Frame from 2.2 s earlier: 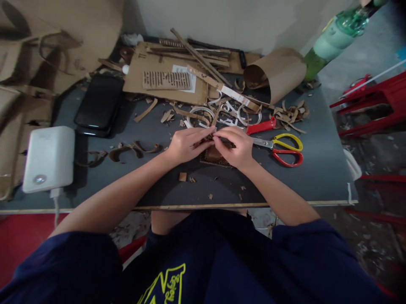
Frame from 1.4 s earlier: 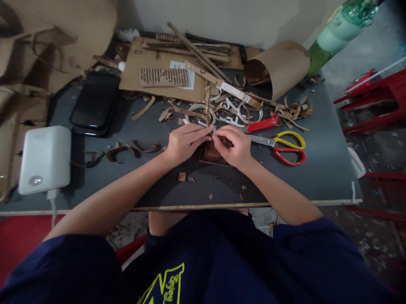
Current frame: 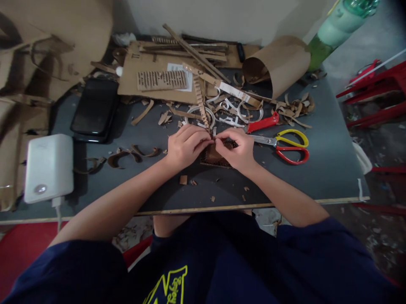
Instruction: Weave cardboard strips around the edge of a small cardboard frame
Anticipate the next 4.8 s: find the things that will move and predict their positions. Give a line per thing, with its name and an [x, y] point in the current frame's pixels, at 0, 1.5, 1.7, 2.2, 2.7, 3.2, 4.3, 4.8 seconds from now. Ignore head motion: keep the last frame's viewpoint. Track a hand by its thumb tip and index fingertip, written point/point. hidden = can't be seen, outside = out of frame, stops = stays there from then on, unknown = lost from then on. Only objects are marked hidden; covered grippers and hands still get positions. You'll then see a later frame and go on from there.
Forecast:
narrow corrugated cardboard strip: [202, 106] [224, 113] [222, 114] [224, 114] [213, 112] [218, 112] [220, 116] [203, 103]
left hand: [212, 139]/[210, 138] [209, 139]/[209, 140] [208, 139]/[208, 141] [211, 140]/[209, 142] [210, 137]/[209, 139] [209, 139]/[209, 141] [211, 147]/[211, 151] [209, 143]/[208, 145]
right hand: [217, 139]/[214, 142] [215, 140]/[214, 141] [215, 139]/[213, 141] [217, 139]/[214, 143] [215, 137]/[212, 138] [216, 139]/[213, 141] [222, 147]/[221, 151] [213, 146]/[208, 138]

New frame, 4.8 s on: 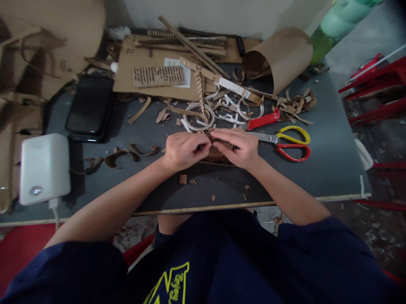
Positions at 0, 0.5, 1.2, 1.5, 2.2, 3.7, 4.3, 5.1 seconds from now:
narrow corrugated cardboard strip: [202, 100] [198, 114] [221, 111] [218, 111] [209, 106] [203, 110] [218, 122] [212, 106]
left hand: [209, 141]/[208, 143] [206, 141]/[207, 144] [211, 141]/[211, 139] [211, 140]/[212, 140] [210, 137]/[210, 137] [217, 152]/[208, 140] [216, 152]/[209, 149] [213, 142]/[209, 132]
right hand: [213, 144]/[208, 136] [217, 138]/[215, 141] [214, 139]/[212, 143] [215, 140]/[214, 144] [213, 139]/[209, 139] [214, 139]/[212, 141] [212, 147]/[213, 151] [213, 141]/[210, 142]

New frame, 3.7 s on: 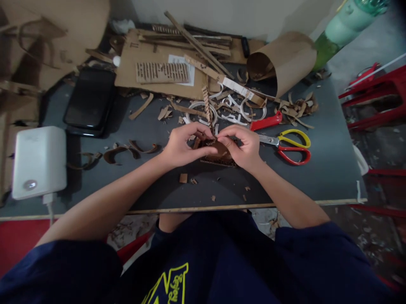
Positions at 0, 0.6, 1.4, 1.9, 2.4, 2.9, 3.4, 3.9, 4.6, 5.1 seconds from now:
narrow corrugated cardboard strip: [207, 110] [221, 122] [217, 107] [225, 122] [222, 124] [214, 119] [224, 123] stops
left hand: [219, 153]/[210, 140] [218, 153]/[211, 149] [215, 142]/[212, 132] [210, 142]/[214, 138] [211, 144]/[214, 141] [215, 143]/[214, 136] [215, 143]/[216, 137] [215, 144]/[215, 140] [217, 150]/[218, 145] [217, 146]/[216, 143]
right hand: [217, 139]/[215, 141] [214, 148]/[215, 151] [216, 141]/[213, 142] [214, 140]/[212, 143] [216, 143]/[215, 144] [217, 138]/[213, 138] [215, 141]/[214, 142] [214, 145]/[214, 142] [216, 149]/[216, 147] [220, 146]/[221, 145]

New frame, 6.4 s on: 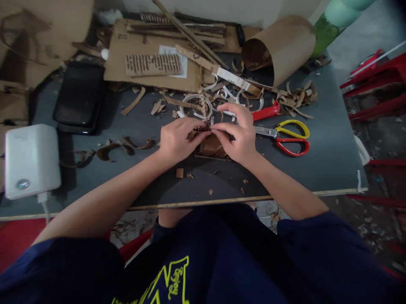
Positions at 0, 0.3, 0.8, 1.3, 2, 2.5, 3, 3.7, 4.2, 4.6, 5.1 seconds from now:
narrow corrugated cardboard strip: [204, 108] [213, 108] [211, 112] [203, 110] [211, 118] [215, 112] [214, 113] [207, 108] [207, 114] stops
right hand: [216, 128]/[210, 129] [215, 128]/[211, 130] [210, 136]/[207, 127] [214, 127]/[211, 129] [211, 130]/[209, 134] [214, 129]/[210, 130] [214, 127]/[214, 125] [213, 127]/[208, 121] [214, 129]/[207, 127] stops

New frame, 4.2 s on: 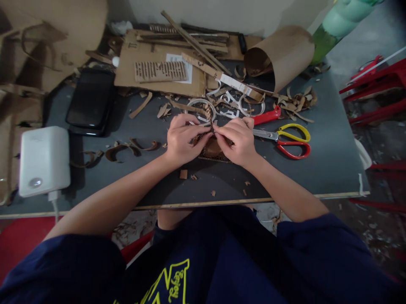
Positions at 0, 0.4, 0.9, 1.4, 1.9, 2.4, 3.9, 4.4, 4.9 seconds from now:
narrow corrugated cardboard strip: [211, 117] [209, 119] [209, 119] [209, 119] [210, 128] [208, 129] [204, 133] [203, 130] [206, 130]

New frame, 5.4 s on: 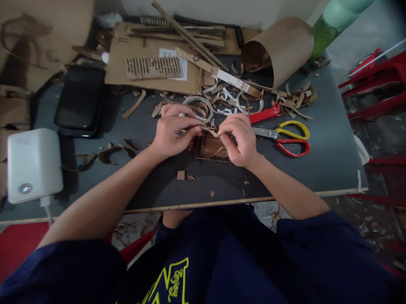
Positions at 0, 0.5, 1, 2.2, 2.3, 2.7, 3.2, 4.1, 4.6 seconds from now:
narrow corrugated cardboard strip: [202, 128] [202, 126] [199, 126] [204, 119] [205, 118] [200, 115] [201, 114] [194, 115] [194, 116]
small curled piece of brown paper liner: [214, 133] [224, 118] [263, 78] hidden hidden hidden hidden hidden hidden
right hand: [221, 135]/[216, 139] [235, 114]/[229, 116] [265, 94]/[265, 81] [207, 136]/[211, 126] [207, 136]/[210, 127] [210, 132]/[204, 126] [209, 133]/[206, 128] [210, 131]/[208, 130] [212, 129]/[211, 133]

